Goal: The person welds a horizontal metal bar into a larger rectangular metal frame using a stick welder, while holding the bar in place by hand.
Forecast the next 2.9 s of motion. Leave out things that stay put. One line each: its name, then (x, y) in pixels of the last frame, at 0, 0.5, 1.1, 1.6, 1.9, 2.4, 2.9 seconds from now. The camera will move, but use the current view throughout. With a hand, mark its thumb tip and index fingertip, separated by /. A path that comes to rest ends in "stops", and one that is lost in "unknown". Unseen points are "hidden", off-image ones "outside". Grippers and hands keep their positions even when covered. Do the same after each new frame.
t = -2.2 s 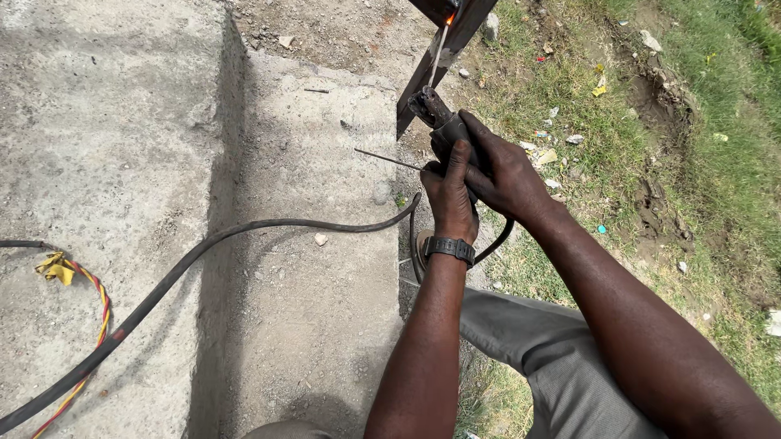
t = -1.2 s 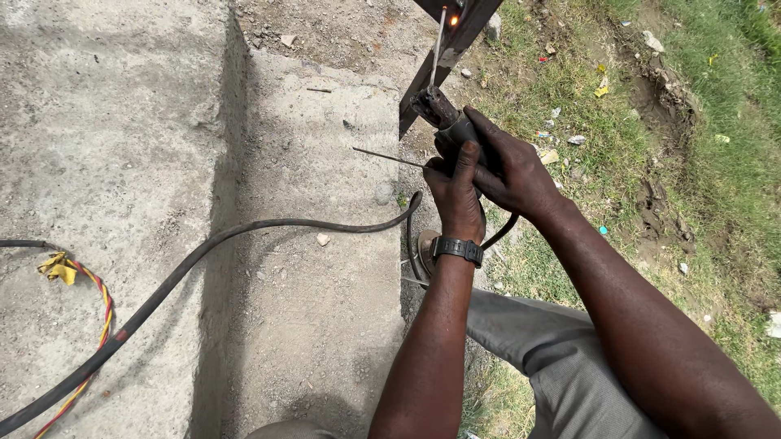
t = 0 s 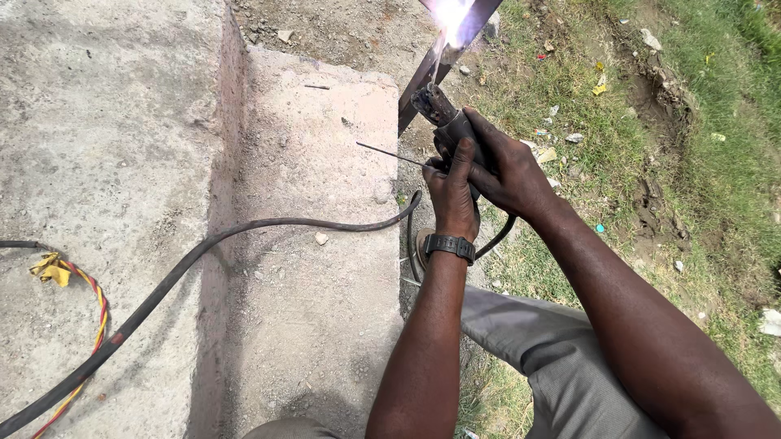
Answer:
left hand: (465, 145)/(448, 150) (464, 150)/(454, 154) (466, 150)/(468, 147) stops

